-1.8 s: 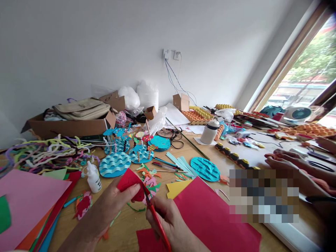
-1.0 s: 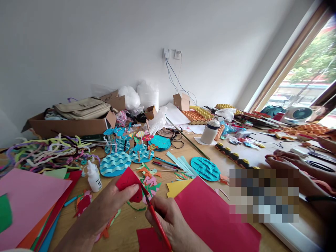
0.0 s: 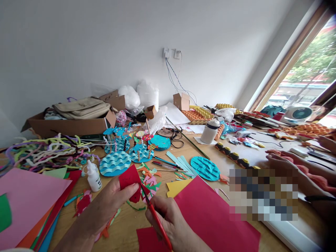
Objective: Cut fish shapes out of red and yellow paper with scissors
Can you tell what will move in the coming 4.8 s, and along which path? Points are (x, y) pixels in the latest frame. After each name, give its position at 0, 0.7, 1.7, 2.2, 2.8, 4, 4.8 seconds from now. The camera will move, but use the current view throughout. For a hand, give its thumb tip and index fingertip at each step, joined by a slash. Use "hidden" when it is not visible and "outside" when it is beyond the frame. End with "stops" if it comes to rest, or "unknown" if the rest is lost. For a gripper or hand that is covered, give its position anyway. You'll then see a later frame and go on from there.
small red paper piece: (131, 182) (132, 180) (133, 180) (135, 178) (135, 179) (136, 177) (137, 181)
left hand: (140, 183)/(140, 192) (141, 181)/(143, 189) (141, 180)/(149, 178) (142, 179)/(147, 176) (140, 180)/(144, 181) (143, 180)/(146, 173) (146, 181)/(147, 181)
right hand: (145, 212)/(156, 222) (143, 211)/(156, 223) (145, 213)/(157, 222) (146, 214)/(157, 223) (146, 213)/(157, 221) (142, 208)/(153, 221) (146, 203)/(152, 219)

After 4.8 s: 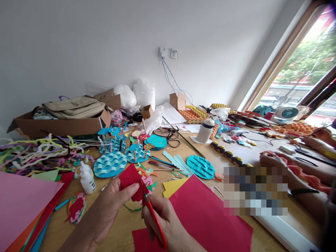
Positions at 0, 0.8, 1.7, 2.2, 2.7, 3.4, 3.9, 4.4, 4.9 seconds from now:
left hand: (141, 181)/(143, 181) (140, 180)/(141, 183) (137, 182)/(142, 184) (138, 179)/(144, 170) (137, 179)/(143, 171) (136, 183)/(142, 174) (136, 183)/(142, 175) (136, 180)/(141, 171) (138, 180)/(142, 177)
right hand: (141, 204)/(148, 220) (138, 206)/(149, 221) (141, 212)/(153, 222) stops

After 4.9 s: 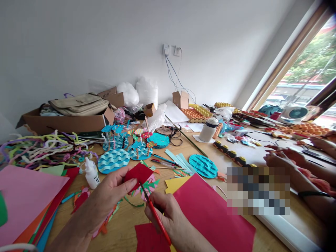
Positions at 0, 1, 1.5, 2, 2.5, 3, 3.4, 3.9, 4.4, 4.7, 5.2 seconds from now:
small red paper piece: (138, 176) (138, 177) (138, 179) (139, 181) (139, 181) (139, 182) (139, 183) (139, 184) (141, 183) (141, 183) (144, 182)
right hand: (145, 208)/(156, 217) (145, 207)/(155, 215) (146, 203)/(151, 218) (147, 202)/(150, 217) (144, 201)/(154, 216) (140, 205)/(153, 217) (144, 200)/(153, 216) (141, 202)/(154, 218) (144, 200)/(148, 216) (146, 201)/(144, 213) (146, 200)/(143, 212)

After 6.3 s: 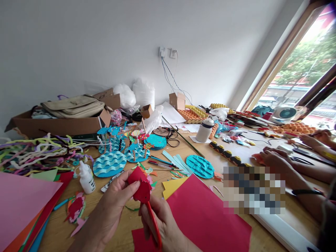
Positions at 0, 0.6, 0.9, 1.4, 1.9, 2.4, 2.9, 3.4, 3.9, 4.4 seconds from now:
red-handled scissors: (150, 211) (150, 211) (151, 212) (152, 212) (152, 210) (166, 190) (153, 157) (158, 156) (153, 163) (132, 202)
small red paper piece: (140, 184) (141, 184) (142, 186) (142, 186) (141, 186) (120, 176) (130, 174) (132, 161) (124, 166) (120, 165)
left hand: (144, 180)/(146, 176) (143, 179)/(145, 174) (145, 181)/(147, 175) (146, 181)/(149, 175) (144, 180)/(144, 176) (125, 174)/(124, 172) (128, 168)/(131, 163) (127, 161)/(123, 156) (131, 164)/(127, 165) (123, 162)/(119, 160)
right hand: (142, 202)/(144, 217) (142, 201)/(144, 216) (143, 200)/(144, 215) (143, 201)/(142, 215) (143, 200)/(142, 213) (152, 191)/(159, 201) (142, 170)/(148, 163) (145, 163)/(150, 159) (141, 166)/(147, 170) (123, 196)/(128, 212)

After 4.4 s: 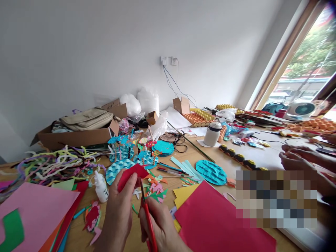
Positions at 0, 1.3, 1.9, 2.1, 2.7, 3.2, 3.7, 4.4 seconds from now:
red-handled scissors: (146, 211) (150, 201) (151, 201) (151, 202) (154, 205) (158, 208) (160, 207) (164, 209)
small red paper piece: (133, 175) (139, 177) (140, 178) (139, 178) (138, 178) (139, 179) (141, 179) (143, 181)
left hand: (135, 172)/(131, 170) (141, 174)/(138, 175) (142, 175)/(137, 171) (143, 175)/(138, 172) (144, 175)/(143, 174) (146, 175)/(143, 174) (148, 181)/(147, 180) (150, 184)/(152, 185)
right hand: (138, 205)/(144, 222) (144, 193)/(146, 207) (144, 193)/(145, 207) (143, 194)/(145, 209) (148, 197)/(150, 214) (148, 200)/(154, 216) (152, 200)/(157, 220) (156, 206)/(164, 223)

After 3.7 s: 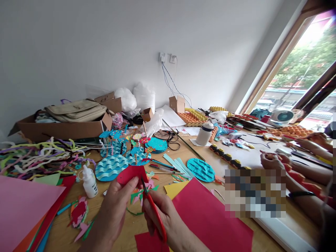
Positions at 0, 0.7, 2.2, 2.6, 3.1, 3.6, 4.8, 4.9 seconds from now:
red-handled scissors: (151, 202) (154, 204) (155, 206) (156, 207) (156, 207) (157, 202) (159, 205) (159, 205)
small red paper piece: (133, 174) (135, 176) (136, 175) (138, 178) (137, 181) (142, 180) (148, 188) (149, 187)
left hand: (141, 176)/(140, 175) (142, 179)/(144, 180) (142, 179)/(144, 181) (138, 174)/(140, 173) (142, 179)/(141, 182) (145, 177)/(144, 175) (154, 181)/(157, 182) (154, 180)/(158, 180)
right hand: (143, 195)/(147, 215) (147, 201)/(154, 217) (147, 203)/(157, 217) (149, 204)/(160, 217) (149, 207)/(161, 217) (148, 203)/(157, 216) (153, 200)/(153, 217) (155, 201)/(155, 217)

